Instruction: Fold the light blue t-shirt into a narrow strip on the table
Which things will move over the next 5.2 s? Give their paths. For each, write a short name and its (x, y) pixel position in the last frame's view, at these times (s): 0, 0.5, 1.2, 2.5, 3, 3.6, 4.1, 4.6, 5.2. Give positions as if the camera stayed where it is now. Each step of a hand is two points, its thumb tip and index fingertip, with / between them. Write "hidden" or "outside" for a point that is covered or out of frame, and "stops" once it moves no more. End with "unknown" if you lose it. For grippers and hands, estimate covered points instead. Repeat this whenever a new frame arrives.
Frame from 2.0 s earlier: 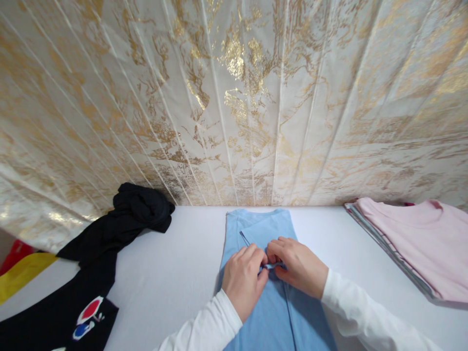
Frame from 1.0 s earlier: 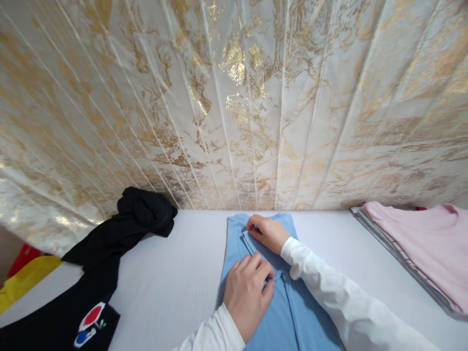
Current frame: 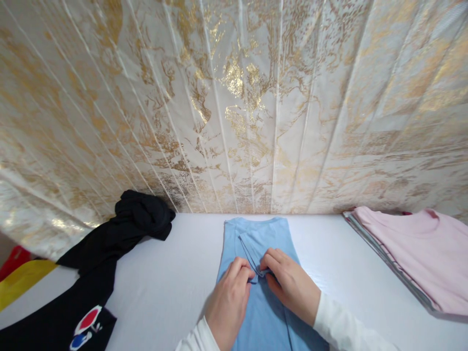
left hand: (245, 283)/(258, 282) (251, 273)/(256, 277) (244, 267)/(253, 271) (246, 288)/(260, 289) (248, 287)/(257, 288) (247, 283)/(255, 285) (245, 276)/(252, 278) (246, 280)/(253, 279) (251, 280)/(259, 285)
right hand: (275, 276)/(262, 276) (267, 263)/(264, 262) (258, 279)/(254, 278) (265, 264)/(253, 258) (262, 233)/(252, 233) (283, 228)/(277, 233) (271, 244)/(268, 241) (265, 234)/(263, 229) (272, 234)/(263, 235)

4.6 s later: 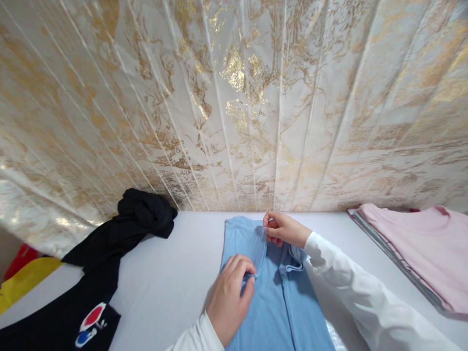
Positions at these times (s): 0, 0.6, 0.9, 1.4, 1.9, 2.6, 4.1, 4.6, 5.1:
left hand: (249, 278)/(257, 278) (254, 278)/(262, 284) (240, 248)/(250, 243) (248, 253)/(242, 228) (220, 221)/(225, 219) (221, 213)/(227, 215) (252, 255)/(258, 254) (249, 279)/(254, 278) (247, 283)/(260, 285)
right hand: (267, 232)/(266, 228) (275, 232)/(265, 233) (262, 237)/(252, 236) (261, 245)/(254, 228) (260, 245)/(253, 228) (271, 241)/(259, 233) (288, 217)/(276, 215) (273, 267)/(269, 270) (269, 266)/(265, 276)

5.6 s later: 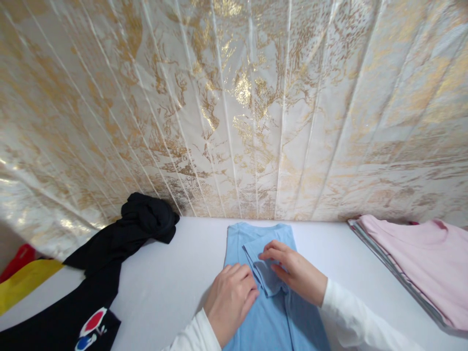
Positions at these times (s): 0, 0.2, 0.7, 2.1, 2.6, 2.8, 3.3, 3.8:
left hand: (257, 290)/(255, 294) (255, 272)/(259, 275) (263, 279)/(267, 251) (226, 289)/(236, 266) (230, 325)/(239, 287) (233, 330)/(235, 286) outside/(244, 299) (260, 336)/(253, 277)
right hand: (277, 268)/(258, 263) (273, 260)/(257, 250) (270, 255)/(269, 233) (257, 321)/(242, 283) (257, 307)/(245, 285) (250, 298)/(237, 285) (256, 286)/(243, 290) (266, 263)/(258, 244)

